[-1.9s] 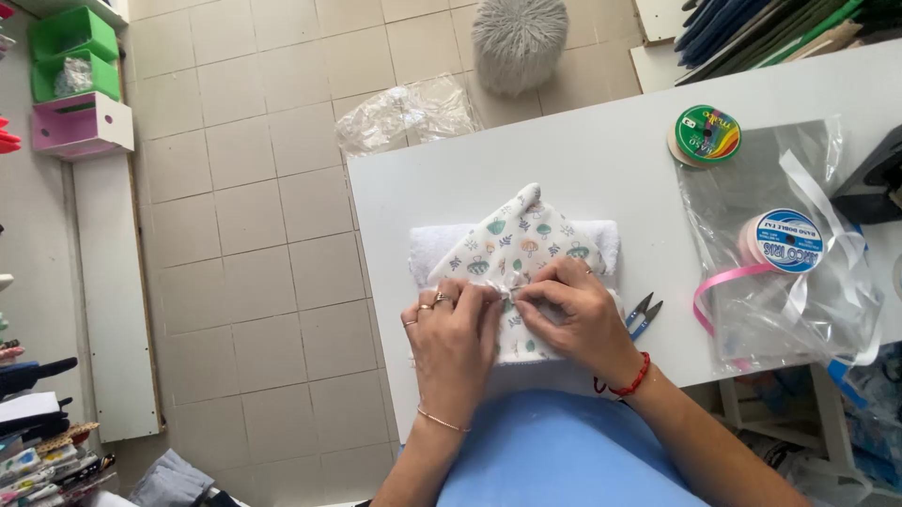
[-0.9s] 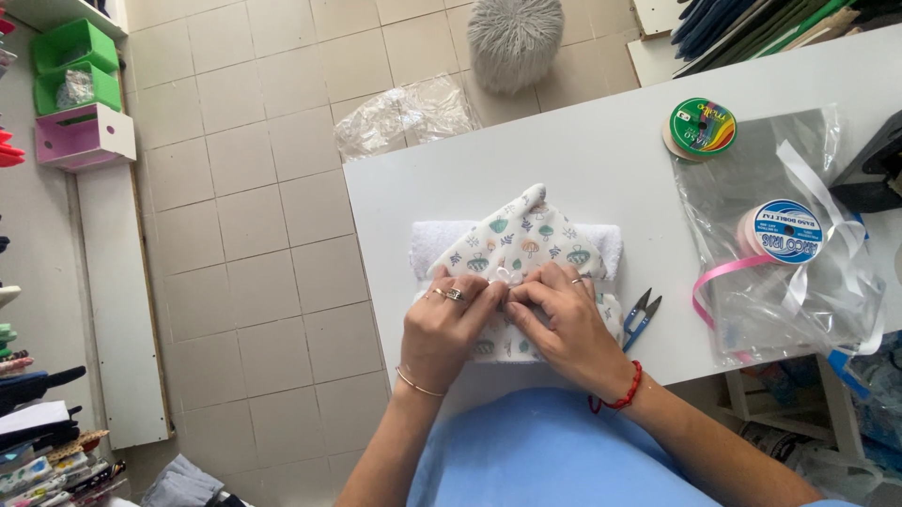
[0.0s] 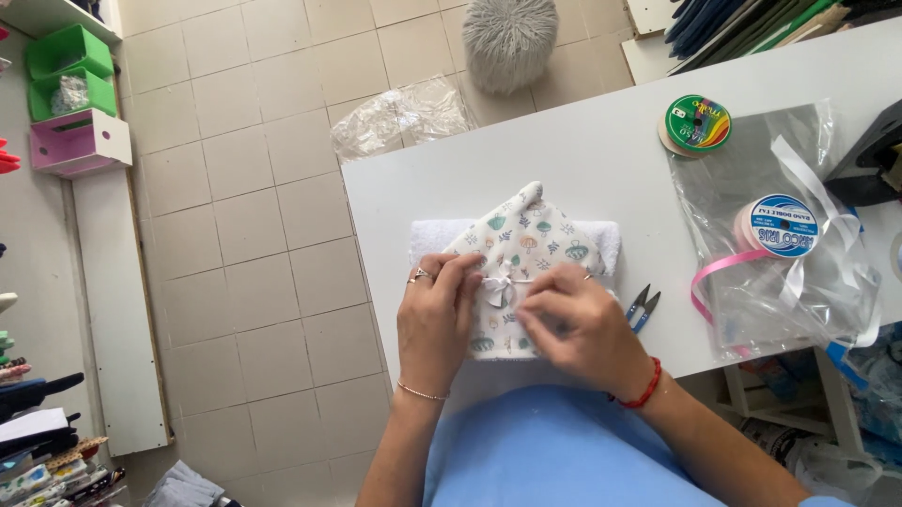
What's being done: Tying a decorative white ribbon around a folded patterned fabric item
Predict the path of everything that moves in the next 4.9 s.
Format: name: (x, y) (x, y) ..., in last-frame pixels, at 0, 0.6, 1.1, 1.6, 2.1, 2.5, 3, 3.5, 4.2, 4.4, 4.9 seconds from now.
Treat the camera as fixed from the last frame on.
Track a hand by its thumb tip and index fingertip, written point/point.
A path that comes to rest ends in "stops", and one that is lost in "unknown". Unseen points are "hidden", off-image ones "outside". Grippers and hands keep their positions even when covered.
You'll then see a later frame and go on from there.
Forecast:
thin white ribbon: (500, 284) (501, 283) (506, 279) (509, 281) (519, 278) (520, 279) (521, 287) (516, 288) (514, 276) (508, 279) (503, 282)
left hand: (475, 273)/(478, 260) (491, 275)/(488, 273) (496, 273)/(496, 265) (490, 263)/(491, 263) (536, 292)/(522, 268) (516, 275)/(511, 273) (516, 285)/(511, 281) (521, 278)/(510, 272) (503, 289)/(510, 270) (499, 298)/(490, 273) (484, 269)/(481, 273)
right hand: (519, 312)/(519, 312) (508, 273)/(513, 270) (517, 271)/(531, 252) (519, 294)/(537, 272) (527, 283)/(524, 252) (525, 291)/(533, 281) (527, 296)/(548, 304) (522, 298)/(550, 311) (524, 276)/(530, 252) (519, 284)/(522, 244) (519, 290)/(526, 283)

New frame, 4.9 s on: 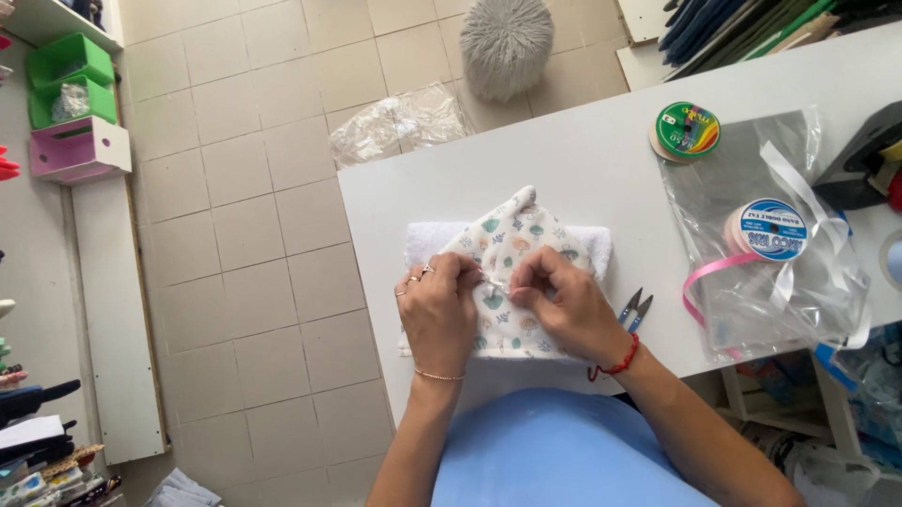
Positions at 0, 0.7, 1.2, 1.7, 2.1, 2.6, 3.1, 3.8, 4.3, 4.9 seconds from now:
left hand: (475, 272)/(472, 277) (476, 295)/(472, 294) (494, 299)/(482, 297) (496, 295)/(486, 271) (491, 290)/(490, 283) (503, 291)/(506, 285) (507, 287)/(512, 283) (481, 303)/(506, 315) (484, 283)/(480, 282) (496, 269)/(482, 284)
right hand: (509, 292)/(516, 286) (512, 284)/(510, 263) (513, 288)/(512, 260) (507, 279)/(502, 272) (505, 295)/(504, 295) (517, 294)/(522, 272) (514, 282)/(524, 262) (513, 272)/(503, 271) (500, 281)/(498, 273) (490, 291)/(502, 298)

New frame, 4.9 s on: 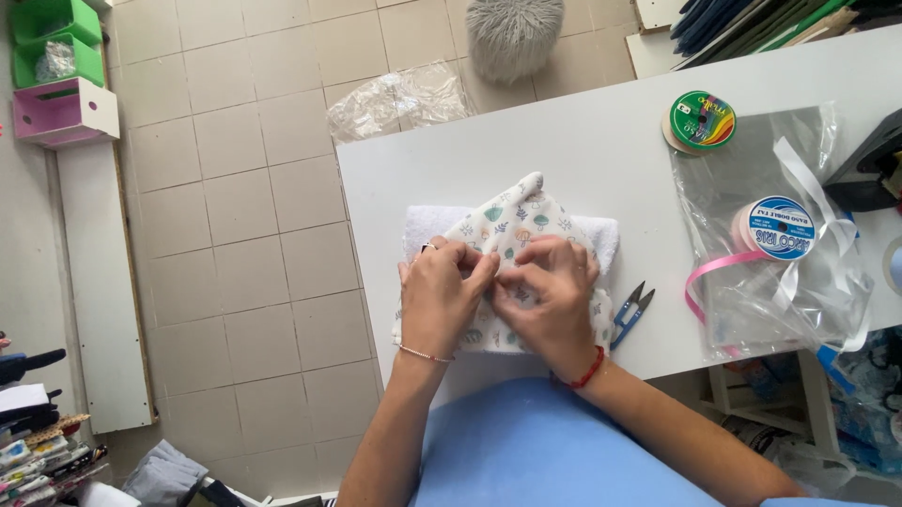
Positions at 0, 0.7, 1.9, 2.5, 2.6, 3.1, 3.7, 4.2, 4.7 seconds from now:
folded patterned hooded towel: (510, 263) (510, 263) (510, 263) (510, 263) (510, 263) (510, 263) (515, 284) (474, 301) (464, 298)
thin white ribbon: (496, 270) (491, 266) (504, 275) (498, 277) (499, 277) (504, 278) (460, 298) stops
left hand: (500, 258)/(484, 272) (494, 271)/(487, 266) (502, 270)/(494, 265) (475, 267)/(478, 247) (480, 271)/(475, 238) (508, 292)/(486, 286) (422, 307)/(403, 280) (407, 378)/(353, 341) (479, 382)/(461, 334)
right hand: (493, 280)/(505, 287) (503, 274)/(501, 273) (483, 280)/(513, 279) (517, 266)/(514, 264) (519, 264)/(512, 263) (530, 280)/(541, 269) (574, 304)/(571, 290) (574, 291)/(576, 245) (501, 352)/(483, 317)

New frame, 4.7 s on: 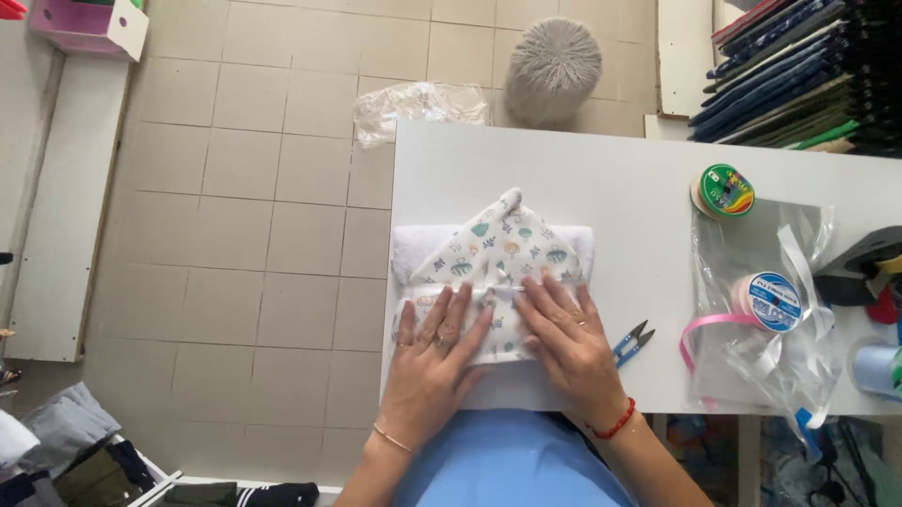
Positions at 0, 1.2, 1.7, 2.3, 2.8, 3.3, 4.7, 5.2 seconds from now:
thin white ribbon: (489, 289) (489, 289) (489, 289) (480, 284) (471, 285) (478, 280) (482, 267) (483, 265)
blue thread snips: (630, 344) (630, 344) (630, 344) (615, 342) (618, 349) (620, 335) (495, 270) (494, 262)
left hand: (493, 362)/(491, 310) (388, 357)/(391, 309) (463, 315)/(468, 287) (465, 292)/(464, 294) (472, 319)/(454, 308) (452, 275)/(458, 272) (483, 254)/(476, 261) (484, 254)/(479, 259)
right hand: (525, 335)/(517, 298) (561, 346)/(566, 311) (540, 370)/(563, 318) (610, 332)/(641, 343) (610, 348)/(626, 341) (626, 328)/(638, 331) (498, 276)/(492, 304) (500, 262)/(487, 297)

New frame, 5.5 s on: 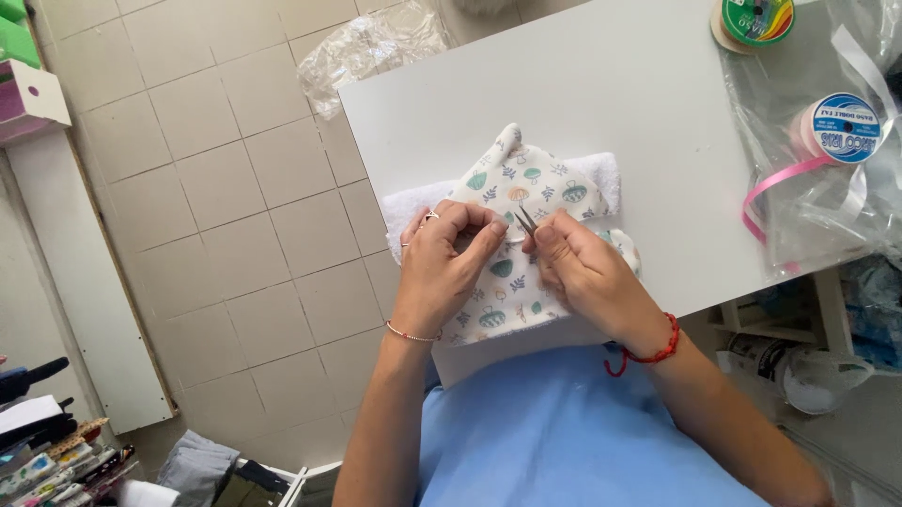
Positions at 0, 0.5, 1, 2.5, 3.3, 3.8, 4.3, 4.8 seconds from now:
thin white ribbon: (512, 232) (516, 233) (509, 224) (537, 224) stops
blue thread snips: (528, 223) (529, 244) (529, 246) (722, 258) stops
white ribbon spool with blue label: hidden hidden hidden (880, 101) (716, 329) (693, 395) (709, 320) (716, 355)
left hand: (506, 226)/(501, 231) (508, 217)/(503, 223) (512, 221)/(505, 226) (419, 451)/(382, 404) (662, 478)/(677, 459) (654, 409)/(676, 432) (553, 374)/(547, 373) (666, 430)/(626, 349)
right hand: (542, 223)/(536, 264) (542, 232)/(522, 270) (540, 218)/(512, 254) (886, 157)/outside (775, 366)/(720, 273) (705, 418)/(676, 370) (725, 354)/(740, 302) (716, 414)/(754, 333)

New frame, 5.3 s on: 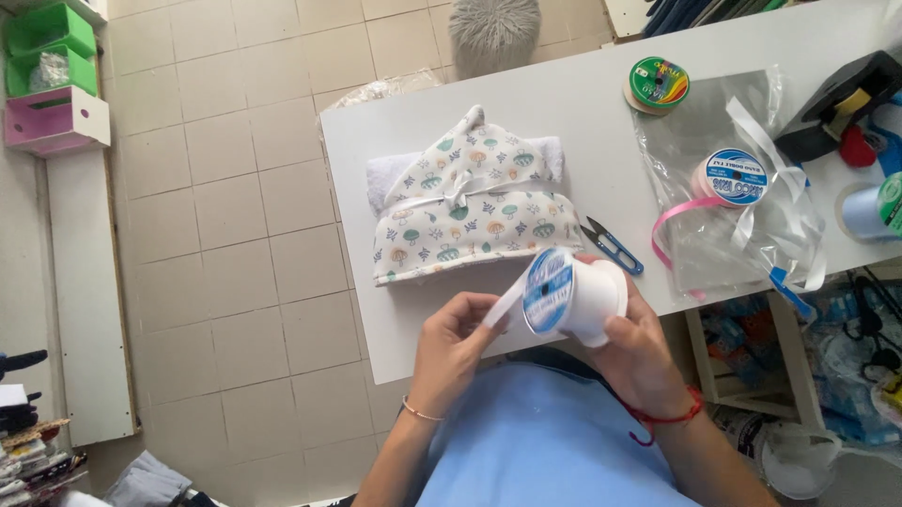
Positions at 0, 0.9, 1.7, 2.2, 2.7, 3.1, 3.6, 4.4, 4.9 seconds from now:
white ribbon spool with blue label: (574, 297) (691, 288) (622, 180) (745, 90) (725, 111) (676, 129) (681, 121) stops
wide white satin ribbon: (507, 301) (453, 346) (528, 182) (548, 224) (444, 190) (446, 201) (450, 200) (503, 276) (475, 305)
left hand: (505, 317)/(506, 307) (212, 369)/(205, 383) (554, 262)/(523, 137) (459, 310)/(465, 302) (280, 279)/(258, 276) (360, 312)/(340, 302) (360, 301)/(351, 297) (395, 275)/(406, 253) (351, 343)/(343, 322)
right hand: (606, 323)/(578, 262) (742, 294)/(668, 240) (690, 188)/(617, 128) (756, 124)/(810, 56) (703, 129)/(741, 68) (656, 134)/(698, 87) (675, 114)/(701, 77) (599, 256)/(593, 272) (618, 282)/(609, 251)

